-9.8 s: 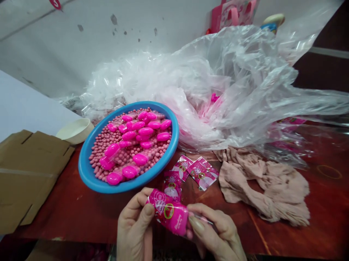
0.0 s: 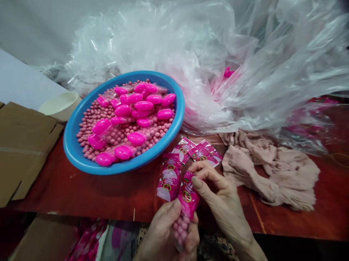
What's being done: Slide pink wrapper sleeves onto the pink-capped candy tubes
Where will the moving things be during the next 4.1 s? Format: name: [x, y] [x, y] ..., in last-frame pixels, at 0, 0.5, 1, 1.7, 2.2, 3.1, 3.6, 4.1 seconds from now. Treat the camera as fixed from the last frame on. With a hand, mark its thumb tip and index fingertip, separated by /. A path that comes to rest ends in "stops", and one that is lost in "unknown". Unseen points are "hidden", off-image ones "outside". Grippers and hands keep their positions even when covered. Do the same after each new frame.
pink-capped clear candy tube: [183, 221] [187, 226] [182, 204] [193, 215] [192, 205] [189, 188] [188, 194] [194, 196]
pink printed wrapper sleeve: [189, 194] [193, 198] [189, 182] [213, 195] [210, 188] [203, 167] [193, 171] [192, 167]
left hand: [179, 198]/[195, 217] [184, 200]/[197, 222] [193, 210]/[196, 213] [196, 216]/[200, 218] [187, 203]/[193, 187] [198, 190]/[190, 184] [199, 193]/[189, 189] [195, 188]/[191, 190]
right hand: [192, 177]/[194, 184] [199, 175]/[201, 191] [182, 193]/[178, 201] [197, 205]/[189, 198] [215, 200]/[194, 183] [204, 184]/[193, 177] [194, 188]/[186, 197] [202, 192]/[202, 183]

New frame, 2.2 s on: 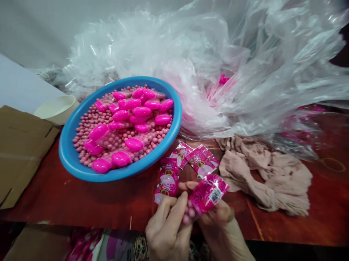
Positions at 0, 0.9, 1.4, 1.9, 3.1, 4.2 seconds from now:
pink-capped clear candy tube: [190, 212] [186, 194] [186, 200] [191, 202] [187, 201] [205, 234]
pink printed wrapper sleeve: [208, 194] [200, 172] [191, 176] [189, 172] [188, 180] [187, 198]
left hand: [184, 209]/[191, 193] [196, 196]/[188, 190] [196, 199]/[187, 194] [192, 194]/[189, 195] [191, 202]/[187, 199] [182, 218]/[190, 207]
right hand: [212, 207]/[192, 188] [201, 190]/[191, 182] [191, 194]/[184, 203] [199, 198]/[200, 189] [191, 189]/[183, 183] [183, 226]/[192, 206]

